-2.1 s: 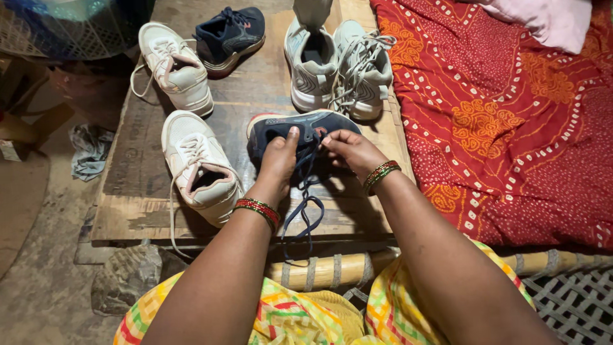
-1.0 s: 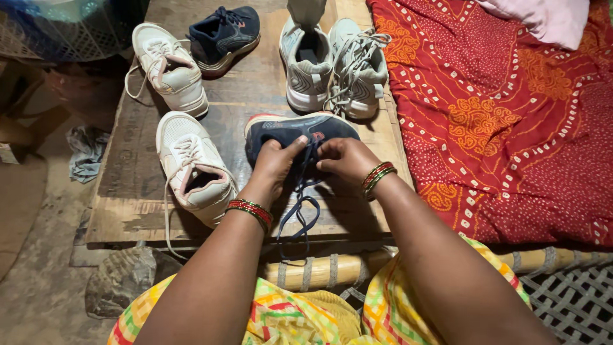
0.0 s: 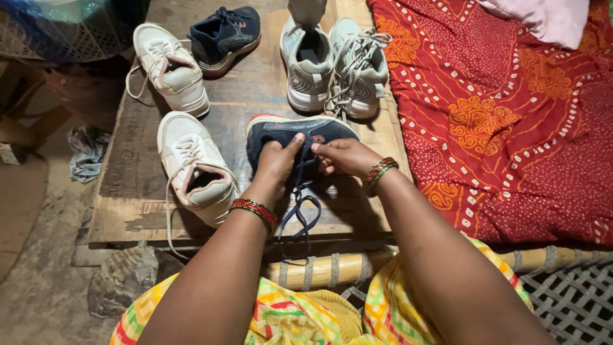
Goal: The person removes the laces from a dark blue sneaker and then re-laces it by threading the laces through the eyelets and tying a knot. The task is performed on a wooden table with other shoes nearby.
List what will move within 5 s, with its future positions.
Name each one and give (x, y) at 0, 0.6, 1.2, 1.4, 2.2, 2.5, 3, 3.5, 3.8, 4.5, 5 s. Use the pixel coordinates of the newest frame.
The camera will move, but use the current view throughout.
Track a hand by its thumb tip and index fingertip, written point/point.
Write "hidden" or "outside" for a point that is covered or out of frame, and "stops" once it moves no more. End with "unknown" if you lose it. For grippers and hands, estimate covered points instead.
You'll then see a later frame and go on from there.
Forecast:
dark blue sneaker: (302, 140) (299, 140) (301, 141) (301, 142) (301, 141) (302, 134) (302, 125) (301, 124) (305, 130) (316, 147) (318, 150)
dark blue shoelace: (300, 197) (299, 197) (300, 197) (301, 198) (301, 197) (307, 192) (311, 192) (312, 195) (317, 178) (397, 86) (358, 146)
left hand: (300, 135)/(305, 148) (299, 134)/(299, 152) (297, 132)/(302, 145) (299, 131)/(301, 147) (301, 133)/(303, 154) (277, 118)/(298, 132) (263, 123)/(290, 126) (263, 126)/(295, 131) (268, 131)/(309, 140) (299, 132)/(315, 140) (301, 133)/(322, 143)
right hand: (315, 148)/(320, 161) (318, 150)/(321, 147) (321, 148)/(324, 147) (323, 144)/(326, 146) (325, 138)/(327, 145) (330, 138)/(337, 129) (308, 152)/(325, 148) (302, 146)/(315, 133) (307, 151)/(320, 154) (483, 41)/(487, 22) (374, 126)/(386, 114)

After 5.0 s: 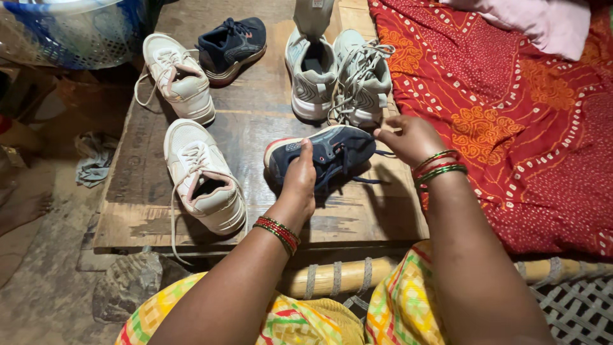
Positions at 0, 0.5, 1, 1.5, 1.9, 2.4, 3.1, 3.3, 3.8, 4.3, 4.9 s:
dark blue sneaker: (320, 157) (314, 160) (310, 152) (309, 153) (309, 153) (307, 152) (306, 147) stops
dark blue shoelace: (360, 153) (331, 147) (324, 145) (323, 146) (320, 144) (317, 144) (312, 157) (311, 160) (317, 144) (311, 152) (311, 143)
left hand: (304, 140)/(325, 151) (329, 152)/(333, 158) (314, 144)/(319, 147) (319, 150)/(319, 151) (304, 140)/(306, 142) (305, 142)/(310, 140) (297, 137)/(299, 138) (300, 140)/(304, 140) (306, 145)/(312, 145) (298, 140)/(302, 144) (301, 142)/(307, 142)
right hand: (377, 134)/(388, 122) (347, 144)/(335, 102) (331, 151)/(334, 146) (328, 154)/(334, 151) (330, 160)/(332, 154) (318, 152)/(331, 145) (319, 182)/(326, 173) (314, 176)/(326, 171) (322, 146)/(328, 146) (315, 182)/(320, 180) (314, 147)/(325, 144)

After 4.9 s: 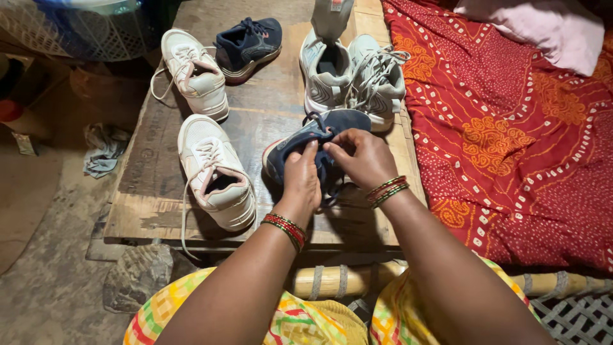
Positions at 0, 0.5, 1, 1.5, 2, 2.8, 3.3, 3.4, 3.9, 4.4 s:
dark blue sneaker: (317, 146) (316, 145) (314, 143) (317, 148) (316, 145) (316, 147) (317, 146) (315, 144) (300, 136) (303, 140)
dark blue shoelace: (324, 142) (323, 150) (327, 176) (327, 162) (324, 144) (325, 157) (322, 158) (320, 162) (323, 177) (326, 177)
left hand: (312, 141)/(318, 141) (310, 138)/(314, 141) (308, 138)/(311, 143) (319, 145)/(324, 146) (312, 140)/(316, 150) (317, 143)/(320, 150) (316, 143)/(322, 147) (311, 142)/(315, 151) (285, 128)/(296, 124) (295, 131)/(303, 132)
right hand: (327, 146)/(337, 144) (327, 158)/(333, 157) (335, 193)/(340, 192) (331, 148)/(341, 149) (320, 193)/(320, 188) (323, 152)/(337, 151) (324, 168)/(332, 165) (320, 180)/(326, 173) (301, 249)/(300, 243) (344, 147)/(347, 144)

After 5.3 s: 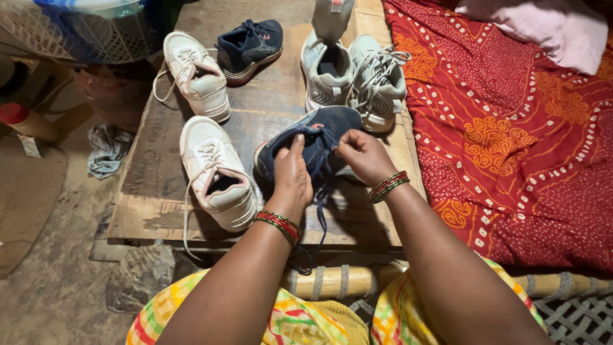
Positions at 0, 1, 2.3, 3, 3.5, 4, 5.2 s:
dark blue shoelace: (326, 171) (338, 154) (334, 171) (327, 174) (330, 175) (326, 178) (330, 182)
right hand: (337, 145)/(341, 151) (357, 147)/(366, 128) (354, 181)/(358, 177) (334, 158)/(341, 155) (348, 196)/(358, 199) (333, 155)/(337, 157) (331, 158)/(340, 160)

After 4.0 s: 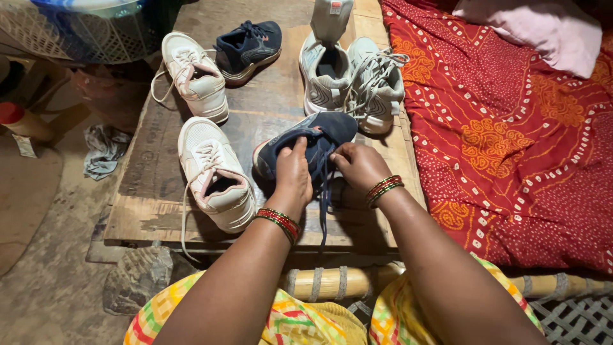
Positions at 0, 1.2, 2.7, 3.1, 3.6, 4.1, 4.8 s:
dark blue shoelace: (325, 179) (329, 183) (333, 186) (327, 186) (338, 190) (333, 190) (323, 194)
right hand: (332, 156)/(336, 157) (330, 159)/(339, 161) (343, 186)/(356, 186) (329, 157)/(336, 166) (346, 184)/(356, 193) (351, 190)/(354, 195) (316, 162)/(322, 156)

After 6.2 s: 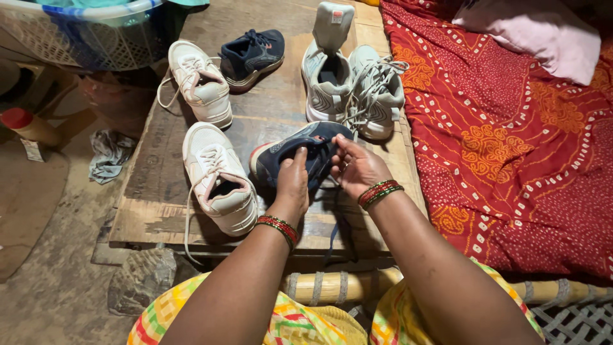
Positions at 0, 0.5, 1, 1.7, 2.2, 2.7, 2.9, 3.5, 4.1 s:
dark blue sneaker: (303, 155) (302, 154) (301, 154) (304, 151) (303, 161) (311, 161) stops
dark blue shoelace: (330, 188) (324, 193) (334, 191) (330, 192) (319, 164) (327, 161) (328, 158) (327, 154) (321, 150)
left hand: (301, 146)/(305, 159) (300, 146)/(305, 157) (298, 145)/(304, 153) (284, 139)/(296, 135) (305, 136)/(312, 141) (311, 159)/(322, 148) (320, 155)/(324, 145) (310, 145)/(307, 146) (288, 129)/(298, 137)
right hand: (341, 136)/(338, 142) (313, 179)/(328, 175) (326, 146)/(328, 149) (315, 159)/(320, 151) (309, 173)/(323, 152) (326, 166)/(332, 153) (327, 163)/(333, 149) (333, 159)/(337, 150) (337, 156)/(341, 147)

